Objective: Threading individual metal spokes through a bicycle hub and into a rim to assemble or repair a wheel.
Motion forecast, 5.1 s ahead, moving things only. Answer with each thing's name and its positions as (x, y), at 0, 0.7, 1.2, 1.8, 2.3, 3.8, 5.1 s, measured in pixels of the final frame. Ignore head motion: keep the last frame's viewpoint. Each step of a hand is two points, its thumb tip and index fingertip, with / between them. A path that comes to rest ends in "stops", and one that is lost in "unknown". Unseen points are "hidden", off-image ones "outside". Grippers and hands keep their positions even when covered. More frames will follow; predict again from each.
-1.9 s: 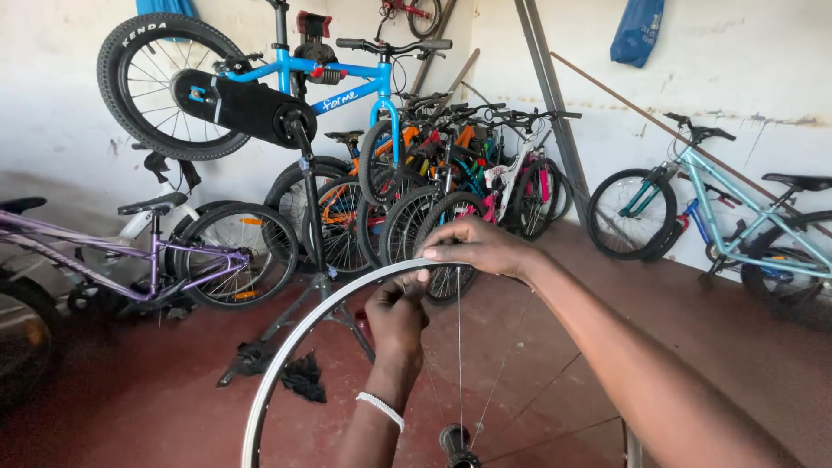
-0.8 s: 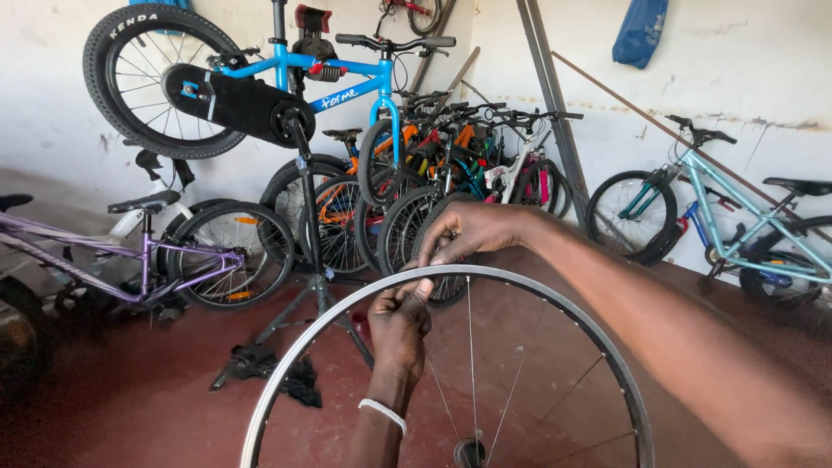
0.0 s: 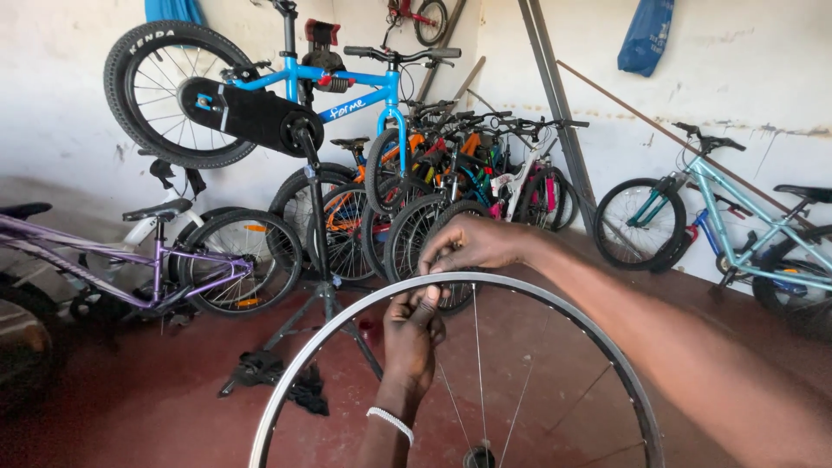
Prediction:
thin metal spoke: (447, 385) (451, 384) (448, 376) (409, 376) (408, 375) (418, 374) (430, 370)
left hand: (429, 290)/(432, 288) (432, 291)/(437, 282) (413, 300)/(417, 285) (351, 293)/(372, 296) (353, 295)/(377, 291) (375, 320)/(393, 295) (407, 307)/(408, 296)
right hand: (438, 279)/(426, 275) (444, 278)/(434, 274) (432, 244)/(432, 256) (416, 255)/(414, 252) (406, 278)/(398, 275) (407, 285)/(407, 285) (402, 285)/(394, 282)

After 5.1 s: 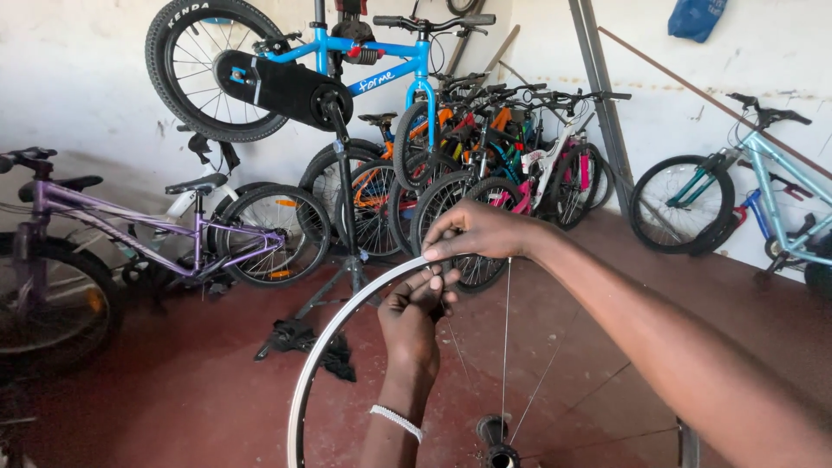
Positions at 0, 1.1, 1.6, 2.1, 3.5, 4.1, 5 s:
left hand: (435, 282)/(436, 272) (435, 282)/(433, 271) (432, 276)/(427, 271) (431, 267)/(424, 273) (419, 275)/(424, 272) (433, 273)/(426, 277) (425, 273)/(429, 276)

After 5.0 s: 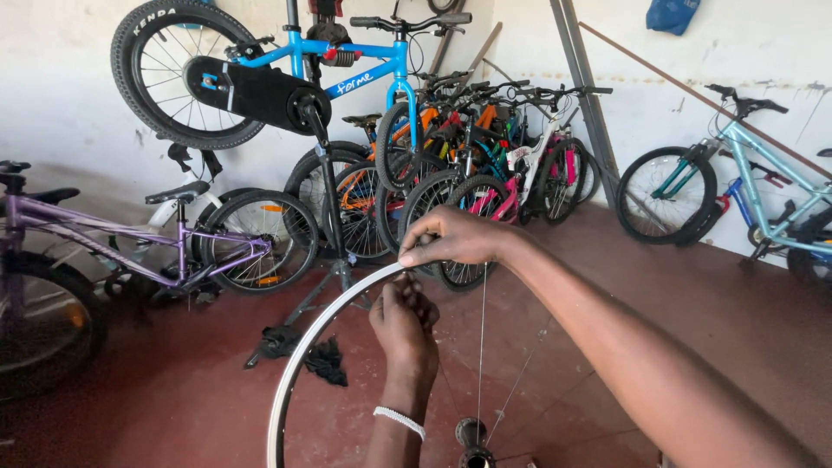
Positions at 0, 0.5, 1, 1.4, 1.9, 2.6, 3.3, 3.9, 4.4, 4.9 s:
partly laced bicycle wheel with silver rim: (473, 380) (471, 384) (471, 386) (475, 382) (479, 378) (473, 371) (474, 400) (472, 395) stops
thin metal spoke: (438, 358) (437, 365) (436, 367) (435, 355) (437, 349) (433, 345) (427, 329) (426, 324) (467, 346) (471, 351)
left hand: (402, 280)/(406, 283) (405, 277)/(403, 281) (404, 279)/(408, 279) (411, 277)/(413, 281) (386, 295)/(393, 290) (387, 285)/(369, 304) (387, 286)/(365, 306) (388, 279)/(360, 305) (433, 253)/(412, 274) (438, 272)/(424, 265)
right hand: (401, 266)/(395, 264) (405, 265)/(399, 265) (406, 264)/(401, 261) (407, 266)/(400, 262) (405, 240)/(409, 255) (560, 217)/(540, 216) (442, 385)/(413, 376) (443, 382)/(418, 393) (513, 245)/(485, 240) (439, 221)/(443, 237)

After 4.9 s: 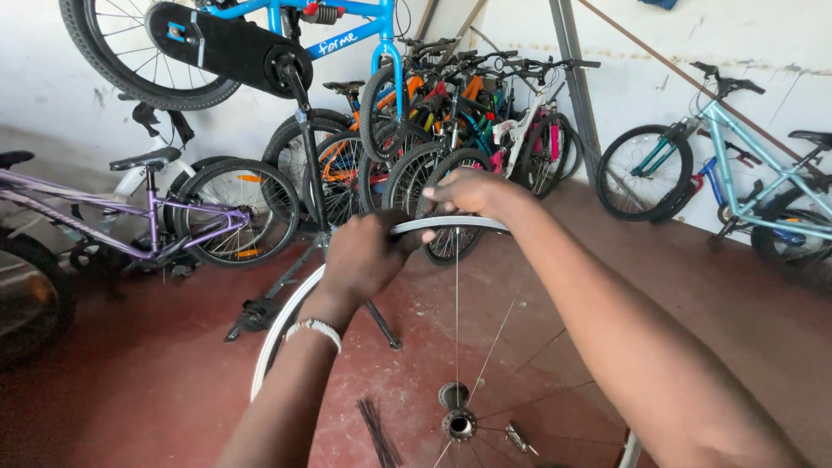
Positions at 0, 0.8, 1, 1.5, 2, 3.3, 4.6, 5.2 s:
partly laced bicycle wheel with silver rim: (452, 361) (451, 364) (454, 366) (452, 369) (453, 363) (461, 346) (460, 357) (456, 344)
thin metal spoke: (456, 319) (461, 319) (461, 319) (457, 318) (458, 317) (471, 320) (467, 324) (474, 318)
thin metal spoke: hidden hidden hidden hidden (406, 300) (411, 335) stops
left hand: (425, 240)/(410, 234) (442, 415)/(445, 421) (436, 426)/(445, 419) (418, 375)/(425, 379) (426, 353)/(430, 344) (351, 253)/(375, 235) (356, 250)/(356, 275) (364, 235)/(368, 256)
right hand: (425, 191)/(429, 207) (417, 198)/(425, 219) (419, 197)/(429, 218) (426, 202)/(421, 220) (427, 204)/(421, 219) (428, 182)/(419, 180) (384, 231)/(380, 224) (404, 232)/(394, 233)

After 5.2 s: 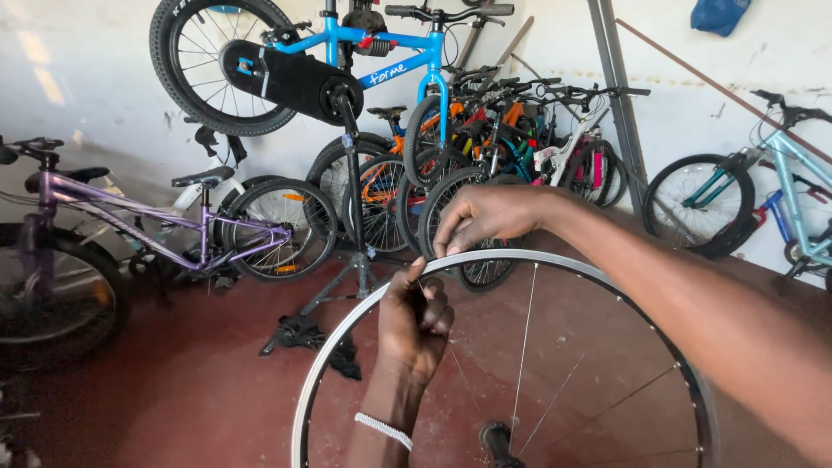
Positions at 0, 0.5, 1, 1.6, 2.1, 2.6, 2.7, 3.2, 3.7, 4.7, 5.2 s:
partly laced bicycle wheel with silver rim: (504, 377) (509, 376) (507, 381) (505, 385) (504, 387) (501, 388) (502, 388) (500, 391) (499, 389) (499, 398) (498, 399)
thin metal spoke: (456, 360) (466, 357) (475, 355) stops
left hand: (414, 259)/(418, 280) (428, 258)/(444, 260) (435, 283)/(450, 268) (447, 292)/(455, 270) (446, 289)/(457, 266) (446, 287)/(448, 273) (449, 282)/(447, 275) (444, 269)/(454, 272) (447, 271)/(452, 275) (454, 267)/(455, 272) (456, 269)/(455, 272)
right hand: (454, 257)/(443, 258) (466, 253)/(451, 257) (471, 248)/(455, 254) (465, 266)/(458, 258) (463, 263)/(458, 257) (460, 264)/(456, 259) (460, 266)/(456, 261) (462, 260)/(457, 260) (459, 263)/(454, 258) (461, 260)/(454, 258) (462, 257)/(456, 256)

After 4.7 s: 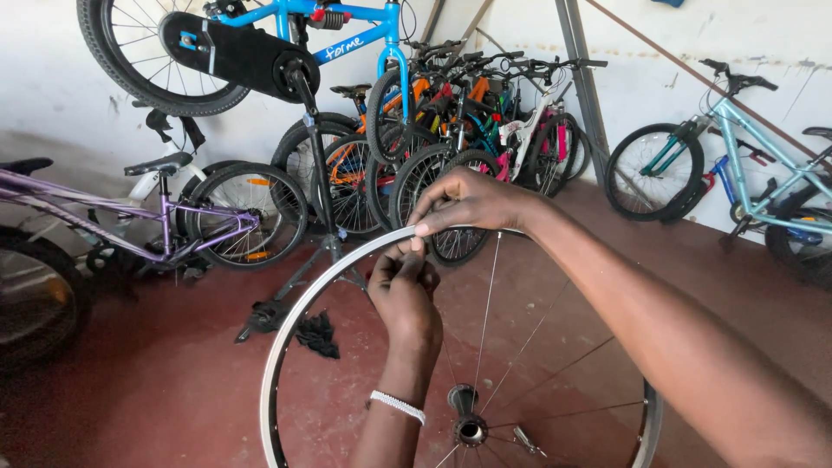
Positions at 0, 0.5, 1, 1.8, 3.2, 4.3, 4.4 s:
left hand: (414, 241)/(416, 246) (417, 243)/(417, 247) (413, 244)/(413, 248) (404, 246)/(419, 245) (419, 247)/(417, 252) (464, 428)/(476, 412) (466, 425)/(479, 413)
right hand: (419, 233)/(414, 231) (421, 230)/(416, 230) (420, 233)/(413, 233) (416, 236)/(410, 232) (422, 240)/(416, 236) (426, 223)/(460, 233) (433, 218)/(481, 227)

